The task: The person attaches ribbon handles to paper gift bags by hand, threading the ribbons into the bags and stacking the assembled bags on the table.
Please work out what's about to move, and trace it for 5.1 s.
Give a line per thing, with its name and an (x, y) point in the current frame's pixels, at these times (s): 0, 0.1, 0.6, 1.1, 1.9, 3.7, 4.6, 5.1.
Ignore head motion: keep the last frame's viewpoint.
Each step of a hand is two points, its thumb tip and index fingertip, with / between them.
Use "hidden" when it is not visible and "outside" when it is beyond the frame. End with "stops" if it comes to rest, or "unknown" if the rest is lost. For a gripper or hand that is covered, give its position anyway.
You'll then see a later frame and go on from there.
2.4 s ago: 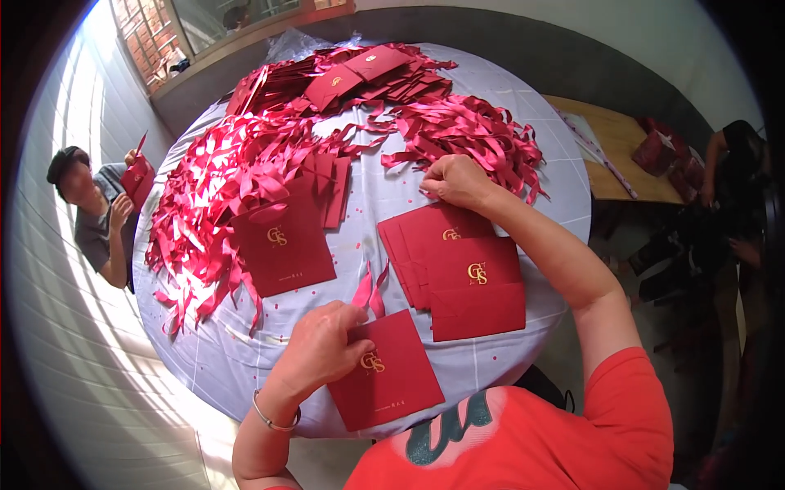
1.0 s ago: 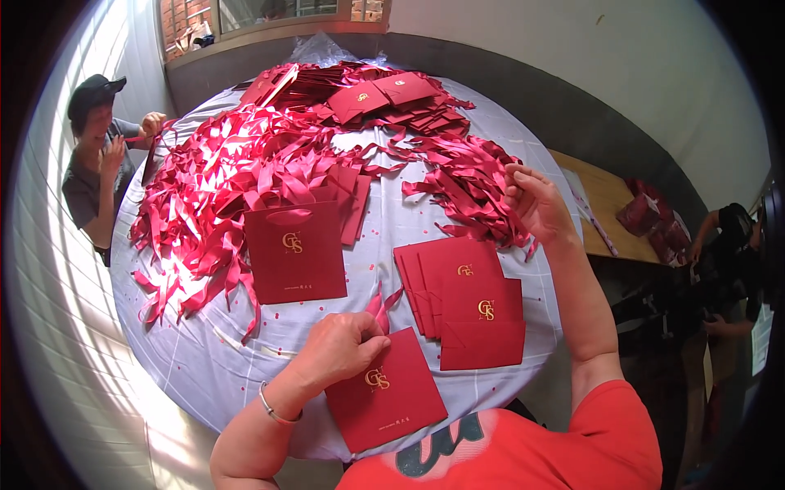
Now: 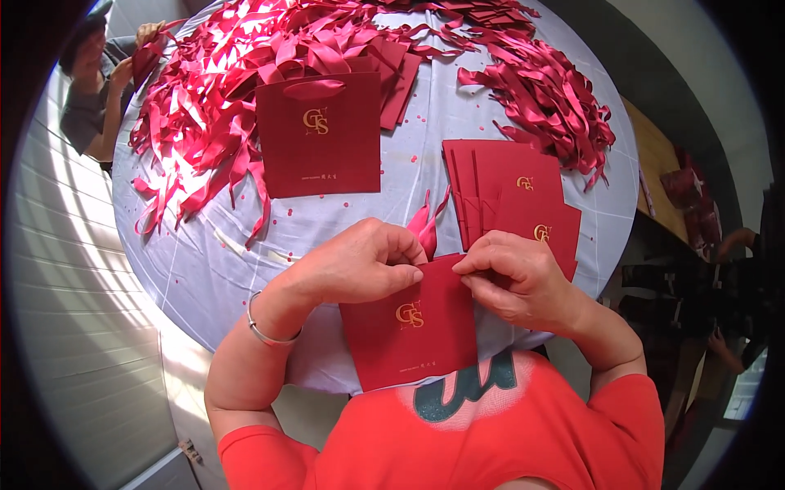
red paper gift bag with gold logo: (412, 326) (412, 325) (412, 326) (413, 329) (430, 336) (427, 331) (422, 332) (419, 329)
red satin ribbon: hidden hidden hidden hidden (504, 299) (467, 278) (463, 276) (460, 272)
left hand: (411, 277)/(416, 271) (414, 278)/(417, 272) (414, 274)/(419, 268) (415, 271)/(415, 265) (444, 291)/(423, 276) (436, 283)/(430, 265) (437, 284)/(431, 267) (430, 276)/(425, 257)
right hand: (468, 278)/(463, 267) (462, 281)/(458, 270) (448, 283)/(450, 274) (435, 274)/(445, 269) (444, 264)/(454, 264) (440, 211)/(441, 192) (426, 189)/(426, 177) (458, 247)/(471, 222)

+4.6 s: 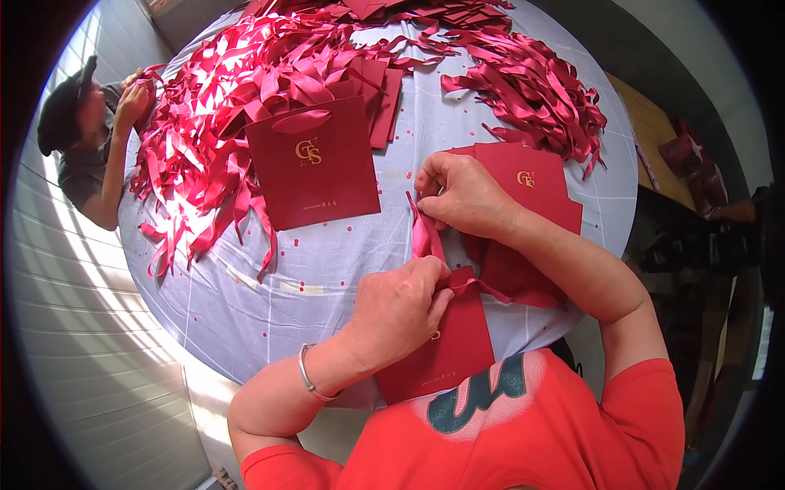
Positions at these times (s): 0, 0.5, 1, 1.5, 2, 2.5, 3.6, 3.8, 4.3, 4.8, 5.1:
red paper gift bag with gold logo: (438, 342) (435, 339) (436, 340) (434, 329) (442, 326) (438, 336) stops
red satin ribbon: (472, 282) (467, 280) (490, 298) (503, 282) (476, 275) (453, 252) (444, 253) (432, 263) (431, 276) stops
left hand: (447, 294)/(440, 278) (439, 287)/(433, 268) (437, 283)/(430, 269) (433, 268)/(430, 258) (450, 270)/(444, 256) (460, 273)/(451, 247) (433, 259)/(417, 256) (417, 277)/(397, 272) (401, 292)/(397, 281) (391, 298)/(398, 289) (388, 297)/(393, 288)
right hand: (426, 202)/(423, 189) (462, 256)/(471, 229) (535, 319)/(520, 314) (556, 272)/(541, 270) (482, 234)/(467, 228) (466, 238)/(460, 238) (451, 262)/(453, 247) (446, 263)/(449, 254) (447, 279)/(447, 272) stops

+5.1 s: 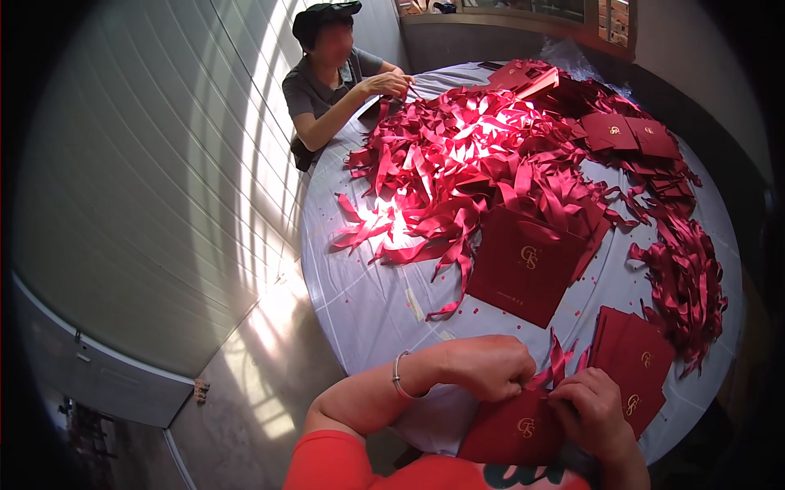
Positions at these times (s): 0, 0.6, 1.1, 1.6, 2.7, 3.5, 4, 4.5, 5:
red paper gift bag with gold logo: (520, 432) (520, 433) (519, 431) (519, 432) (537, 410) (524, 430) (518, 432) (514, 436) (526, 439)
red satin ribbon: (547, 391) (546, 391) (545, 390) (546, 390) (567, 376) (529, 401) (524, 398) (510, 406) (539, 432)
left hand: (512, 390)/(517, 386) (513, 389)/(517, 386) (514, 388)/(516, 386) (514, 389)/(514, 386) (517, 365)/(519, 369) (509, 381)/(517, 388) (514, 384)/(516, 390) (517, 388)/(520, 393) (514, 395)/(520, 389)
right hand: (553, 401)/(560, 397) (552, 401)/(559, 396) (551, 401)/(559, 395) (551, 401)/(559, 395) (573, 387)/(581, 381) (537, 405)/(543, 400) (535, 406)/(538, 402) (532, 404)/(539, 407) (527, 403)/(540, 400)

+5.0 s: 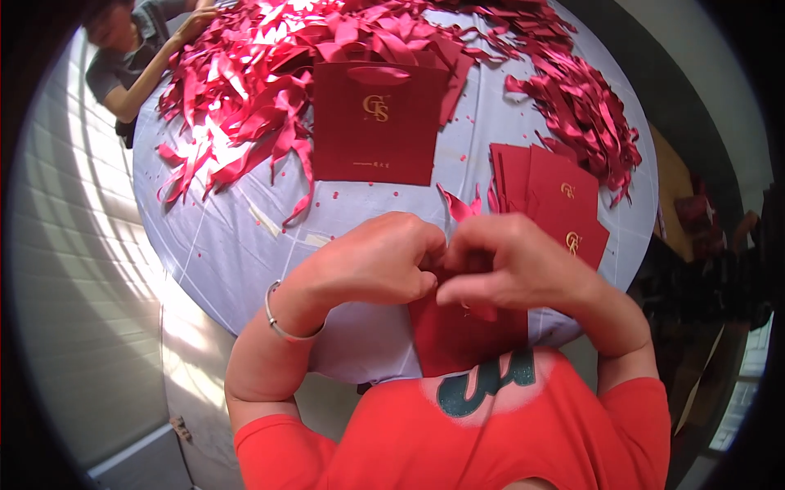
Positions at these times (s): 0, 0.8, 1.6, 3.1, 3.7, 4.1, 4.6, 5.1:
red paper gift bag with gold logo: (469, 322) (479, 317) (478, 319) (486, 311) (475, 311) (422, 85) (362, 127) (362, 127)
red satin ribbon: (481, 311) (483, 334) (452, 278) (479, 272) (480, 268) (433, 48) (367, 77) (367, 77)
left hand: (429, 277)/(433, 266) (441, 305)/(448, 297) (427, 297)/(438, 290) (458, 238)/(458, 223) (448, 214)/(446, 208) (212, 98)/(213, 91) (327, 128)/(276, 98) (386, 227)/(375, 134)
right hand: (448, 282)/(462, 271) (442, 285)/(423, 268) (437, 172)/(442, 160) (488, 215)/(494, 222) (509, 267)/(507, 248) (481, 85)/(490, 55) (542, 150)/(547, 134) (554, 198)/(556, 192)

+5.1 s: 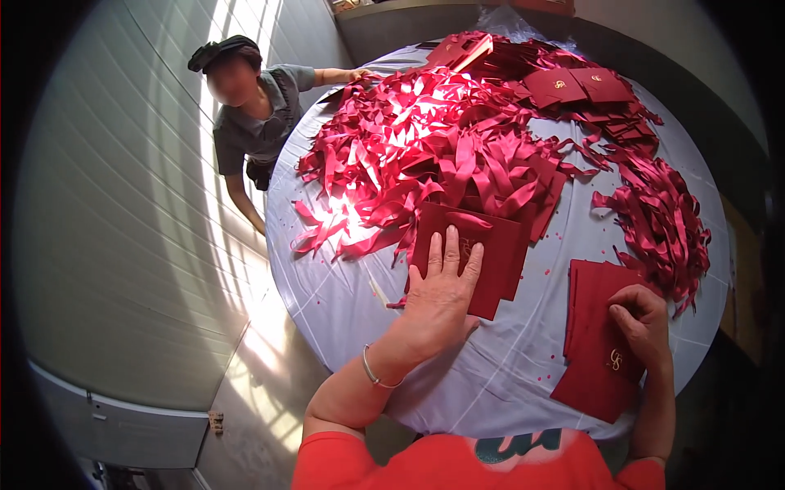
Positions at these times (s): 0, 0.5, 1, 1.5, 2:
left hand: (474, 320)/(477, 244) (506, 300)/(483, 227) (512, 278)/(487, 214) (500, 275)/(481, 214) (526, 340)/(543, 312)
right hand: (617, 309)/(619, 304) (618, 303)/(620, 303) (615, 304)/(617, 304) (630, 298)/(633, 295) (610, 370)/(632, 329)

